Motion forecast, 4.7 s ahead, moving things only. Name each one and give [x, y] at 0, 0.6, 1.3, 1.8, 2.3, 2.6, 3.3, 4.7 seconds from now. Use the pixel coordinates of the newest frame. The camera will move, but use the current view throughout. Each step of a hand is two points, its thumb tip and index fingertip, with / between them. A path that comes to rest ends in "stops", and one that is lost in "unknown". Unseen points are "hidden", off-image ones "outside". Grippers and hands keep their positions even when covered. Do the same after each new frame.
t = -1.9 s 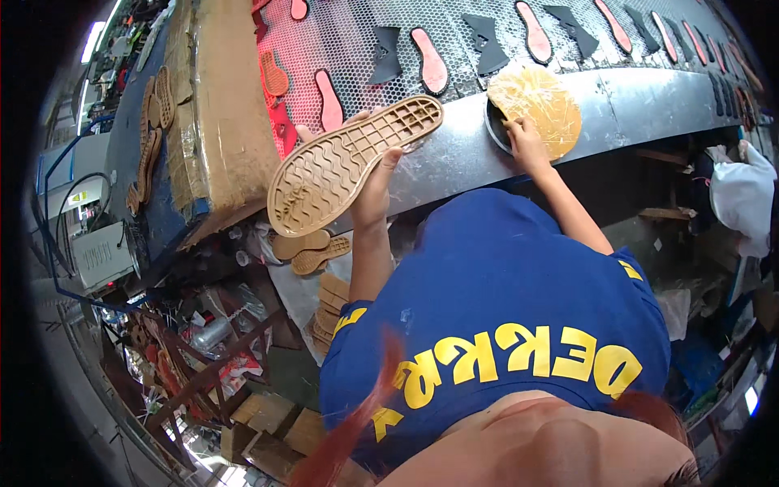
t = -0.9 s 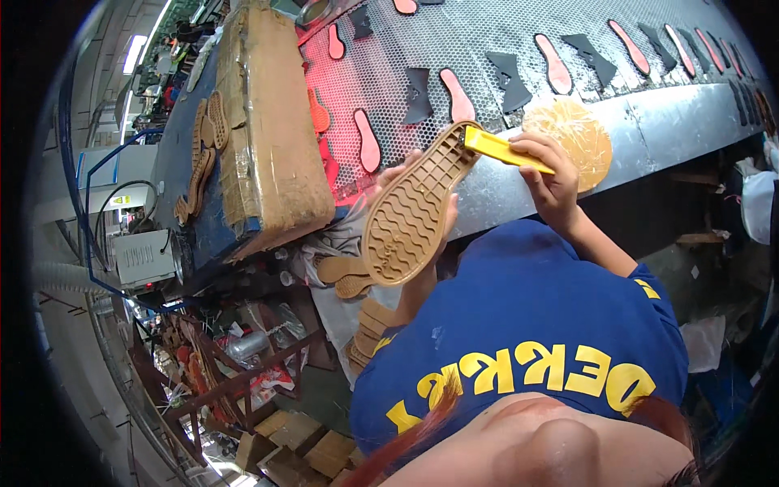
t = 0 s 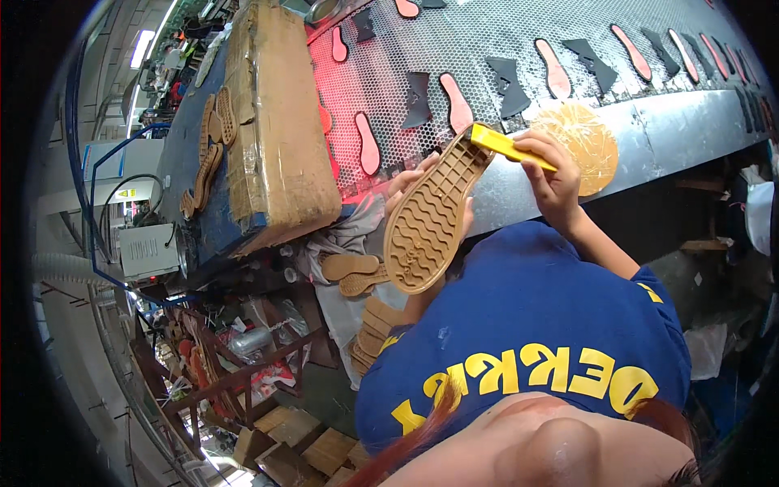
tan rubber shoe sole: [435, 209] [439, 204] [431, 201] [444, 187] [450, 187] [435, 193] [422, 180] [403, 191]
yellow glue brush: [506, 146] [477, 177] [450, 192] [420, 231] [423, 234] [454, 196] [430, 183] [412, 220]
left hand: [474, 204]/[447, 165] [455, 191]/[433, 161] [412, 189]/[415, 167] [472, 192]/[440, 159] [483, 200]/[451, 159] [469, 203]/[439, 160] [391, 174]/[441, 175] [376, 186]/[408, 156]
right hand: [522, 159]/[520, 147] [488, 200]/[493, 177] [464, 223]/[468, 195] [451, 266]/[443, 235] [465, 256]/[452, 240] [477, 213]/[490, 196] [459, 187]/[448, 180] [443, 222]/[429, 212]

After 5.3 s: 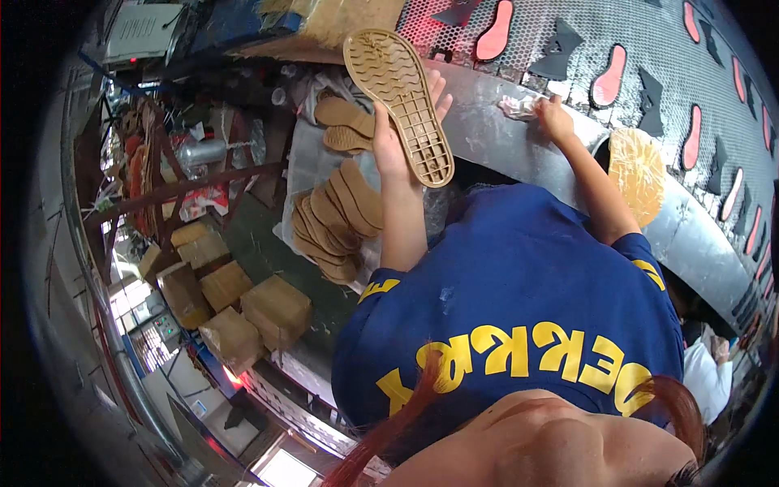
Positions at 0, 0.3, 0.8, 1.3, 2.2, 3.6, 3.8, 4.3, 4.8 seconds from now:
tan rubber shoe sole: [404, 103] [395, 105] [426, 99] [448, 101] [429, 93] outside outside stops
yellow glue brush: [544, 100] [536, 103] [513, 90] hidden hidden hidden [634, 160] [643, 168] [636, 179]
crumpled white rag: [519, 107] [512, 108] [503, 98] [489, 83] [467, 114] [509, 134] stops
left hand: [372, 100]/[412, 70] [362, 105]/[404, 69] [392, 87]/[435, 64] [412, 88]/[456, 76] [399, 80]/[433, 56] [494, 28]/[497, 34] [481, 110]/[449, 95] [394, 133]/[373, 124] [346, 107]/[345, 102]
right hand: [540, 110]/[542, 104] [532, 112]/[537, 107] [497, 100]/[501, 80] [494, 100]/[490, 84] [484, 135]/[478, 116] [600, 138]/[598, 128] [637, 157]/[636, 147] [659, 164]/[646, 159] [644, 179]/[639, 174]

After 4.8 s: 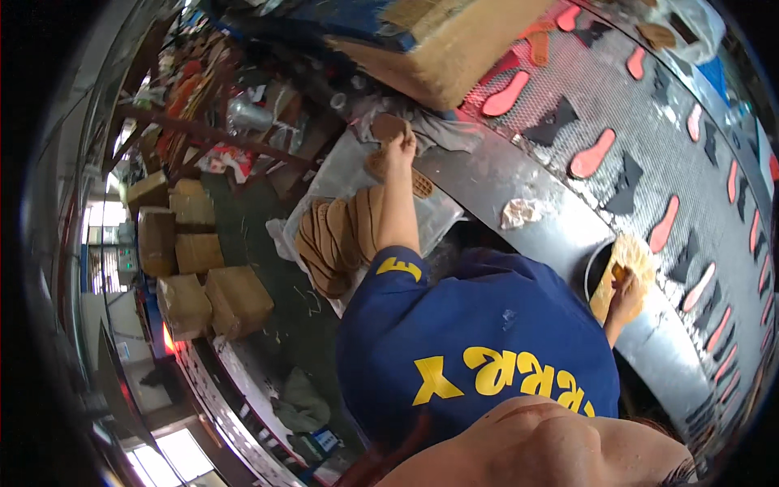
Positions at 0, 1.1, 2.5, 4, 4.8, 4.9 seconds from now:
yellow glue brush: [620, 273] [603, 270] [652, 232] [594, 248] [588, 259] [586, 259]
tan rubber shoe sole: [389, 129] [572, 173] [607, 225] [597, 215] [593, 220] [596, 222]
left hand: [397, 130]/[398, 127] [543, 187]/[566, 179] [573, 209]/[594, 237] [567, 187]/[589, 214] [571, 178]/[596, 215] [572, 177]/[596, 216]
right hand: [627, 274]/[624, 269] [603, 275]/[607, 272] [646, 236]/[655, 236] [586, 255]/[599, 247] [586, 269]/[593, 260] [583, 269]/[591, 260]

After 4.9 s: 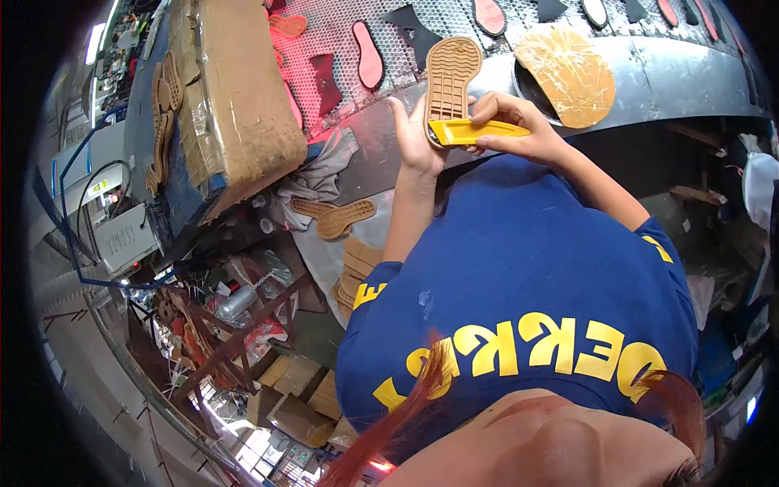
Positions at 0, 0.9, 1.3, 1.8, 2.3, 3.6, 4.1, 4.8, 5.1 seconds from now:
yellow glue brush: [472, 131] [486, 137] [500, 113] [540, 92] [536, 97] [467, 105] [428, 143] [402, 175] [400, 176]
tan rubber shoe sole: [450, 89] [481, 116] [473, 119] [359, 135] [360, 145] [398, 168] [403, 150] [415, 141] [423, 137]
left hand: [383, 99]/[447, 82] [403, 88]/[488, 106] [393, 93]/[483, 102] [392, 144]/[354, 96] [400, 146]/[343, 115] [458, 176]/[415, 109] [384, 141]/[384, 105] [447, 143]/[421, 99] [457, 144]/[433, 98]
right hand: [482, 143]/[478, 126] [503, 146]/[494, 135] [529, 106]/[521, 105] [547, 98]/[546, 91] [537, 96]/[541, 91] [487, 115]/[478, 99] [441, 181]/[449, 144] [435, 219]/[429, 182] [438, 215]/[430, 181]

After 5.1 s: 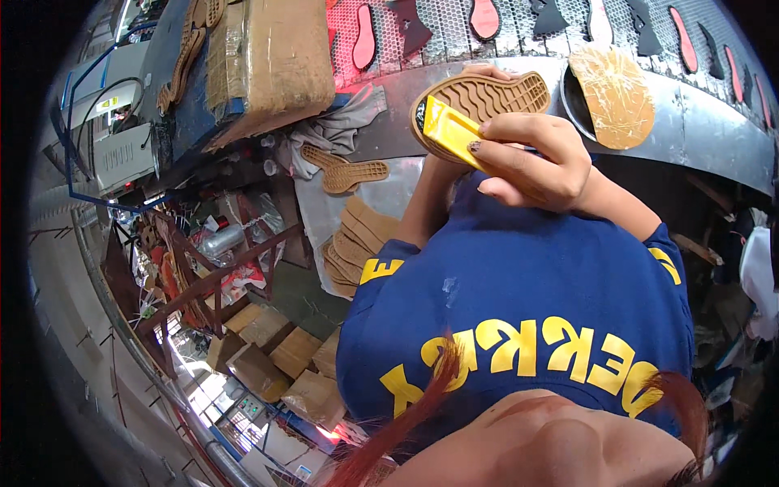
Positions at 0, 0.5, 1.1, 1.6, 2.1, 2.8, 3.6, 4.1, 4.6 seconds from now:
yellow glue brush: [455, 134] [514, 96] [456, 86] [473, 54] [448, 80] [596, 95] [594, 76] [604, 95] [595, 106]
tan rubber shoe sole: [477, 106] [438, 84] [439, 89] [452, 94] [447, 88] [432, 52] outside stops
tan rubber shoe sole: [354, 175] [354, 175] [354, 175] [354, 175] [354, 175] [354, 175] [354, 175] [375, 154] [493, 63]
left hand: [509, 123]/[494, 72] [491, 101]/[462, 54] [388, 49]/[452, 31] [410, 56]/[475, 49] [410, 44]/[464, 32] [392, 35]/[416, 20] [394, 153]/[365, 164] [394, 139]/[388, 141] [481, 114]/[480, 79]
right hand: [482, 184]/[486, 147] [538, 123]/[547, 110] [490, 99]/[477, 90] [508, 66]/[495, 57] [485, 92]/[470, 78] [616, 102]/[612, 94] [614, 85]/[604, 83] [609, 95]/[609, 88] [593, 114]/[595, 108]

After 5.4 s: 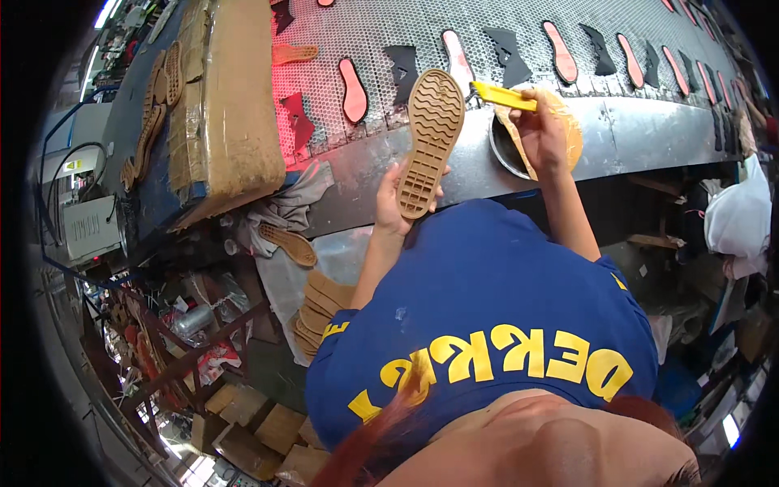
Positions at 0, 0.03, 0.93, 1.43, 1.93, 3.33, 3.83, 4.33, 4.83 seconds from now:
yellow glue brush: [503, 96] [500, 97] [457, 112] [443, 147] [440, 172] [512, 144] [523, 146] [531, 128] [515, 128]
tan rubber shoe sole: [430, 141] [431, 141] [436, 152] [436, 137] [434, 122] [359, 157] [389, 158] [376, 162] [421, 168]
left hand: [392, 163]/[427, 150] [393, 162]/[428, 150] [385, 169]/[431, 157] [383, 154]/[431, 142] [382, 138]/[429, 119] [397, 172]/[372, 122] [438, 163]/[373, 118] [418, 187]/[340, 135] [445, 210]/[352, 151]
right hand: [538, 102]/[521, 95] [536, 98]/[517, 91] [477, 139]/[477, 121] [470, 171]/[464, 154] [462, 201]/[460, 180] [529, 142]/[529, 135] [522, 152]/[521, 142] [556, 132]/[543, 127] [550, 162]/[532, 136]

